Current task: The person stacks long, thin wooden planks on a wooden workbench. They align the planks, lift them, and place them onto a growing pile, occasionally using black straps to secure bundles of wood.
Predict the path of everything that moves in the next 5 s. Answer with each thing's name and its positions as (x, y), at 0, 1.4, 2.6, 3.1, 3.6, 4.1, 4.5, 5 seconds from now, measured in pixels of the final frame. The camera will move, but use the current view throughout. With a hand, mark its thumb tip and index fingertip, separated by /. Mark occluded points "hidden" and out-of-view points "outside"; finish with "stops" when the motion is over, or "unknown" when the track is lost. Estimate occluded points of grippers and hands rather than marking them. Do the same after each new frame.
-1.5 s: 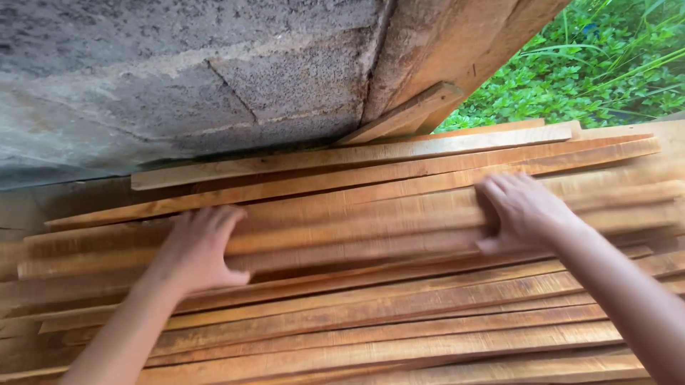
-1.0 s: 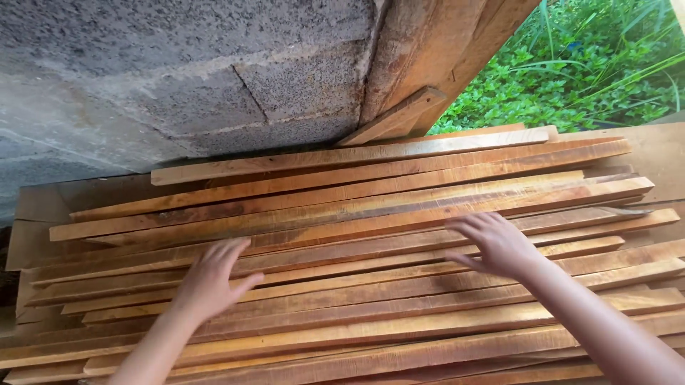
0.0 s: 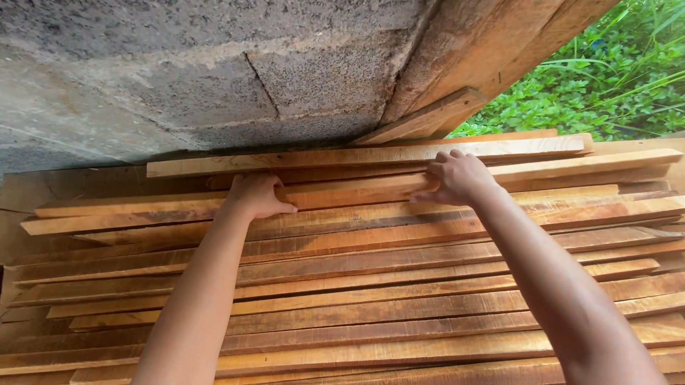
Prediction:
short pale yellow plank: (353, 186) (353, 204) (362, 290) (362, 290) (362, 290) (362, 290) (362, 290) (389, 323)
reddish plank with dark knot: (351, 194) (358, 269) stops
long plank with pointed end: (351, 238) (351, 238) (349, 229) (351, 223) (361, 314) (353, 299) (334, 306) (334, 306)
left hand: (297, 211)/(277, 187) (311, 220)/(291, 196) (309, 250)/(285, 215) (304, 247)/(287, 209) (318, 356)/(294, 290) (324, 324)/(292, 282) (334, 342)/(295, 299) (327, 363)/(295, 321)
right hand: (413, 201)/(432, 170) (412, 213)/(432, 187) (408, 239)/(422, 200) (421, 237)/(428, 195) (445, 344)/(456, 282) (435, 318)/(447, 271) (413, 325)/(448, 277) (411, 344)/(444, 302)

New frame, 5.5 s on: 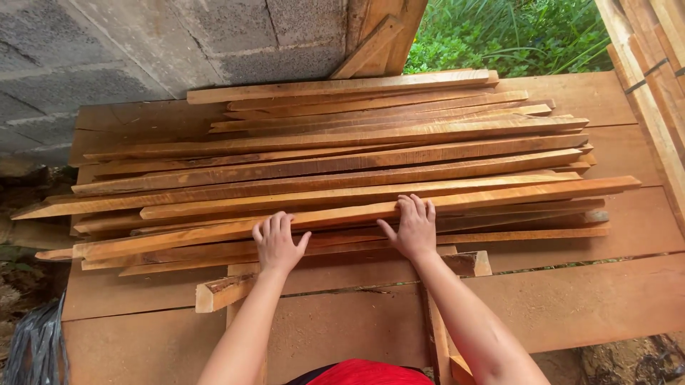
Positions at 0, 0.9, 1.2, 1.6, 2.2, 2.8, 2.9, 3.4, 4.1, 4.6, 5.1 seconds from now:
short pale yellow plank: (359, 196) (359, 196) (362, 195) (362, 196) (362, 255) (361, 319) (360, 314) (353, 284) (355, 317) (361, 346) (368, 365)
orange plank: (351, 215) (352, 240) stops
left hand: (308, 234)/(290, 217) (309, 221)/(291, 201) (312, 209)/(291, 192) (307, 213)/(291, 193) (318, 272)/(291, 235) (320, 329)/(311, 312) (321, 327)/(310, 308) (322, 301)/(311, 281) (325, 327)/(310, 306) (328, 356)/(311, 336) (332, 376)/(315, 354)
right hand: (382, 222)/(402, 202) (381, 206)/(398, 182) (379, 202)/(398, 180) (378, 201)/(402, 177) (402, 259)/(423, 233) (377, 321)/(387, 302) (375, 322)/(386, 300) (371, 294)/(384, 274) (370, 326)/(386, 304) (374, 356)/(391, 332) (379, 374)/(395, 350)

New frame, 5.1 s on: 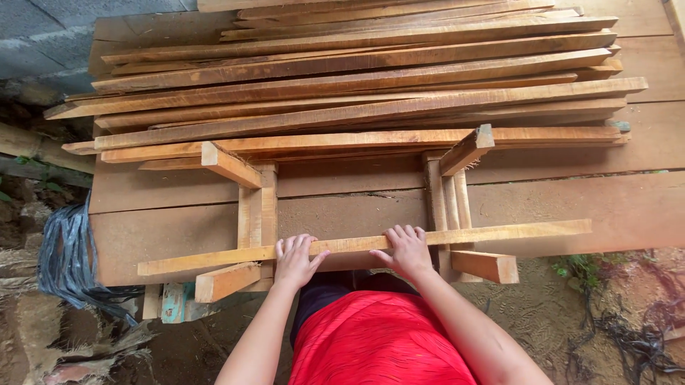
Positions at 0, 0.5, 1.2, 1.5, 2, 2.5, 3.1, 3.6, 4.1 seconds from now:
short pale yellow plank: (362, 244) (362, 253) (360, 221) (355, 191) (354, 192) (349, 197) (349, 239) stops
left hand: (329, 255)/(313, 238) (328, 265)/(313, 248) (327, 233)/(313, 219) (322, 202)/(310, 187) (322, 201)/(312, 188) (321, 206)/(309, 190) (317, 249)/(306, 233) (318, 251)/(306, 234) (338, 250)/(327, 238)
right hand: (372, 253)/(389, 235) (369, 260)/(388, 242) (370, 231)/(382, 213) (369, 197)/(380, 179) (368, 195)/(380, 179) (368, 202)/(383, 184) (368, 244)/(381, 227) (367, 248)/(385, 233) (366, 242)/(383, 231)

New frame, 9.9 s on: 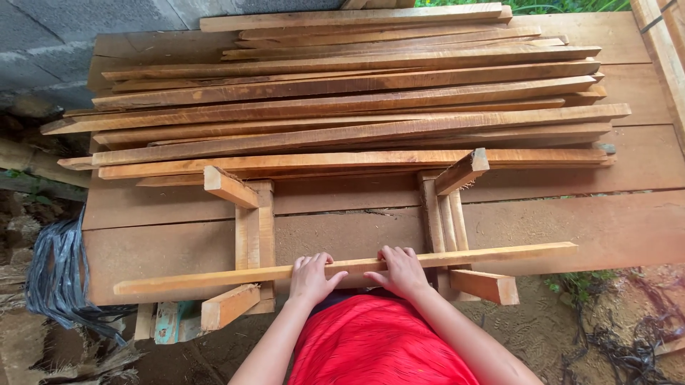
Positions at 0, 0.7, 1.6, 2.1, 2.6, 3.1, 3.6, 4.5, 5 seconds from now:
long brown plank: (361, 132) (361, 132) (361, 132) (353, 128) (350, 106) (352, 227) (352, 202) (356, 232) (361, 253)
left hand: (343, 273)/(328, 263) (341, 271)/(333, 257) (349, 257)/(332, 253) (321, 151)/(307, 131) (300, 131)/(291, 107) (309, 248)/(301, 228) (309, 219)/(303, 202) (361, 274)/(364, 271) (361, 276)/(365, 273)
right hand: (369, 274)/(382, 257) (366, 268)/(378, 253) (364, 206)/(371, 202) (372, 138)/(383, 117) (389, 124)/(400, 101) (387, 236)/(395, 216) (376, 210)/(380, 195) (356, 232)/(360, 227) (359, 252)/(363, 247)

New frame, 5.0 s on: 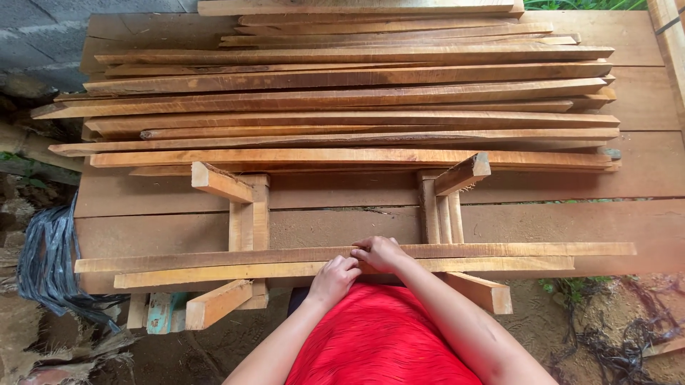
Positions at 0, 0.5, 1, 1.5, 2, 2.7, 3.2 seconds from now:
short pale yellow plank: (346, 267) (346, 267) (346, 266) (347, 266) (347, 265) (348, 263) (338, 255)
long brown plank: (354, 253) (355, 253) (353, 250) (353, 245) (354, 251) (355, 247) (345, 240)
left hand: (354, 277)/(358, 273) (355, 276)/(358, 273) (355, 275)/(359, 272) (356, 275)/(360, 272) (355, 276)/(359, 272) (360, 274)/(359, 268) (312, 145)/(306, 134)
right hand: (353, 252)/(357, 246) (351, 254)/(363, 245) (346, 246)/(353, 239) (353, 252)/(358, 241) (349, 251)/(356, 245) (341, 249)/(361, 250) (367, 139)/(374, 127)

